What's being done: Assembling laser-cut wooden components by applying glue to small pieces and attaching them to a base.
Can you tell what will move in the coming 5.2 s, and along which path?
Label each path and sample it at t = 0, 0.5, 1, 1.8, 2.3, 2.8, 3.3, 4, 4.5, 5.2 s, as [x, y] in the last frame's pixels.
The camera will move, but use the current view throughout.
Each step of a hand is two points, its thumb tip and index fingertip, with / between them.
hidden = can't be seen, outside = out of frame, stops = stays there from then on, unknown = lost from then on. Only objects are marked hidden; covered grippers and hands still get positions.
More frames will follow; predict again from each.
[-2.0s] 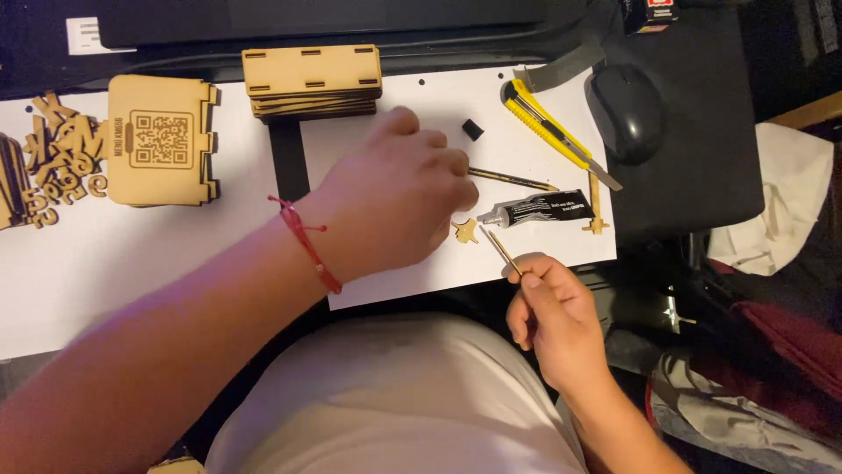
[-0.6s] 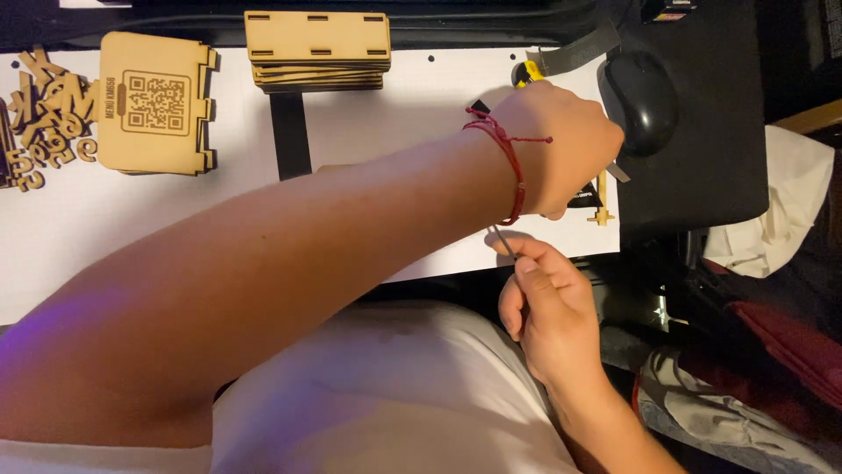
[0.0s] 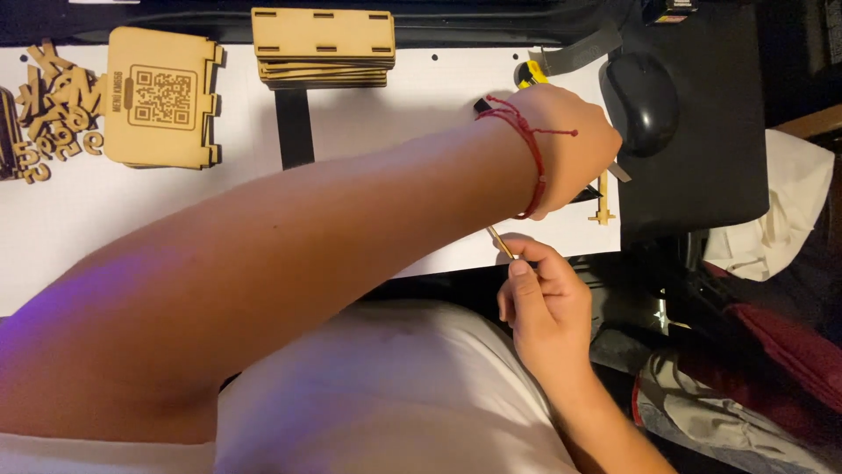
left hand: [525, 194]/[542, 181] [522, 213]/[552, 172] [533, 199]/[559, 172] [532, 186]/[550, 179] [525, 187]/[551, 178] [529, 182]/[545, 178] stops
right hand: [521, 262]/[504, 246] [517, 261]/[499, 244] [517, 257]/[494, 239] [510, 257]/[488, 243] [505, 259]/[482, 244] stops

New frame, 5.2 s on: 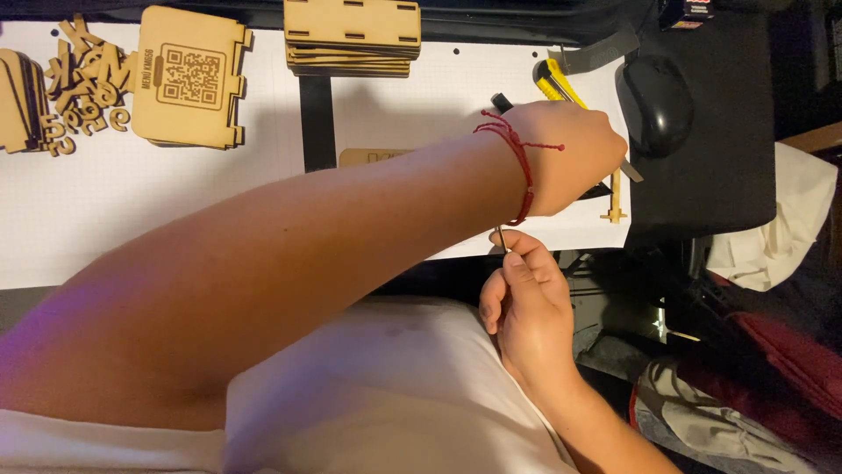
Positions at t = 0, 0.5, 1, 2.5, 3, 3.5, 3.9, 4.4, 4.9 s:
thin wooden glue applicator stick: [504, 244] [507, 244] [506, 234] [599, 211] [599, 216] [420, 326] [443, 361] [493, 421] outside
small wooden number 6: hidden hidden hidden hidden hidden hidden [400, 361] [436, 411] outside
left hand: [541, 179]/[557, 174] [543, 190]/[559, 179] [594, 174]/[566, 146] [94, 134]/[91, 117] [92, 164]/[120, 139] [331, 345]/[355, 344] [383, 359]/[398, 359] [441, 434]/[437, 401] outside
right hand: [512, 255]/[495, 237] [516, 258]/[496, 237] [517, 258]/[508, 244] [589, 259]/[589, 240] [587, 247]/[583, 248] [427, 330]/[424, 324] [445, 368]/[440, 359] [490, 433]/[484, 411] outside

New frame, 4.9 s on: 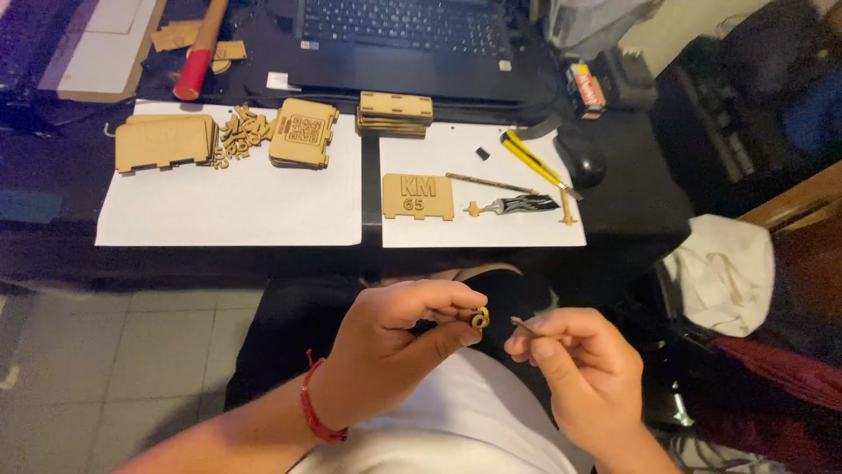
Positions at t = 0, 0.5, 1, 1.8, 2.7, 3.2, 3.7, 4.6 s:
thin wooden glue applicator stick: [529, 329] [538, 327] [536, 325] [528, 334] [518, 328] [519, 341] [522, 346] [536, 335]
small wooden number 6: [480, 317] [501, 323] [499, 323] [493, 321] [491, 327] [489, 323] [490, 328] [494, 336]
left hand: [477, 332]/[482, 306] [500, 339]/[504, 306] [491, 340]/[501, 313] [492, 343]/[490, 305] [490, 353]/[488, 310] [491, 350]/[484, 311] [492, 351]/[484, 315] [492, 354]/[486, 323]
right hand: [543, 346]/[539, 333] [557, 342]/[550, 329] [556, 341]/[553, 330] [553, 347]/[549, 336] [545, 345]/[537, 333] [543, 355]/[539, 341] [555, 357]/[551, 346] [572, 339]/[570, 335]

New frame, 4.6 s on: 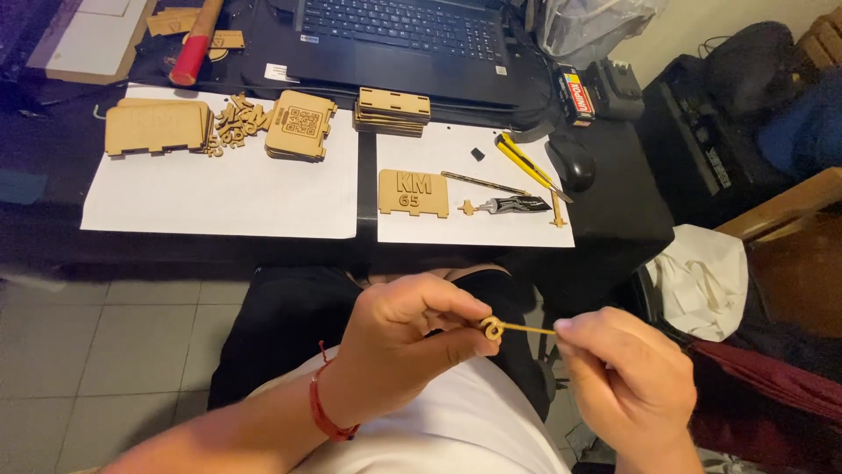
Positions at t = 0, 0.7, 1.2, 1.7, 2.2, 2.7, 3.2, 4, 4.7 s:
thin wooden glue applicator stick: [530, 329] [530, 331] [536, 317] [524, 324] [525, 313] [529, 321] [527, 318] [527, 307] [518, 330]
left hand: [490, 345]/[484, 316] [487, 333]/[483, 285] [478, 329]/[473, 287] [475, 328]/[473, 291] [474, 326]/[468, 288] [474, 329]/[469, 292] [475, 333]/[471, 296] [474, 332]/[469, 298] [479, 349]/[475, 305]
right hand: [565, 333]/[564, 329] [565, 331]/[568, 328] [574, 316]/[575, 319] [557, 320]/[555, 324] [566, 317]/[564, 318] [559, 317]/[564, 318] [564, 313]/[559, 317] [566, 299]/[565, 305] [540, 324]/[537, 317]

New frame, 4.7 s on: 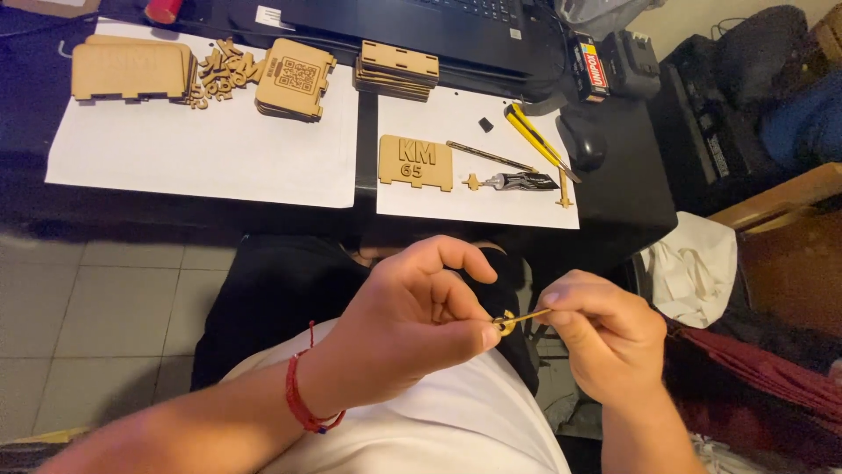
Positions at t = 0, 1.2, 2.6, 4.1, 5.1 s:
thin wooden glue applicator stick: [529, 316] [549, 335] [563, 308] [538, 221] [520, 238]
small wooden number 6: [505, 324] [495, 311] [488, 293] [514, 187] hidden
left hand: [494, 336]/[489, 289] [472, 313]/[484, 288] [476, 302]/[494, 284] [513, 194]/[503, 191] [422, 169]/[423, 160]
right hand: [553, 311]/[550, 304] [577, 357]/[580, 339] [581, 334]/[577, 324] [560, 225]/[558, 223] [535, 248]/[540, 242]

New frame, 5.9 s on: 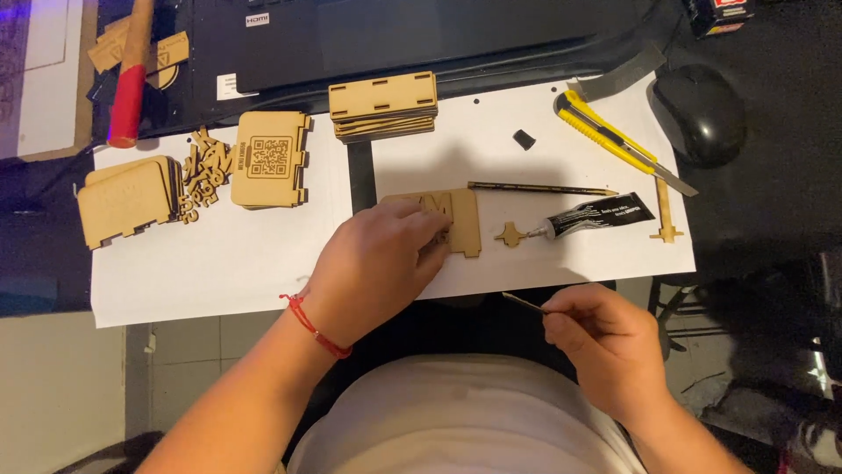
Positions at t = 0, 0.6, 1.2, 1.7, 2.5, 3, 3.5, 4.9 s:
thin wooden glue applicator stick: [528, 304] [518, 303] [475, 292] [481, 269] [472, 277] [459, 301] [464, 287] [455, 303]
small wooden number 6: hidden hidden [436, 227] [439, 218] [434, 209] [439, 218] [433, 212] [435, 212]
left hand: [442, 242]/[434, 244] [452, 248]/[432, 244] [415, 255]/[407, 248] [432, 272]/[440, 228] [418, 260]/[436, 225] [420, 257]/[434, 219] [392, 218]/[398, 221] [413, 220]/[436, 220]
right hand: [550, 320]/[549, 312] [540, 315]/[539, 310] [500, 293]/[493, 297] [500, 272]/[492, 269] [491, 274]/[492, 285] [484, 294]/[482, 295] [476, 314]/[480, 313] [476, 275]/[467, 288]

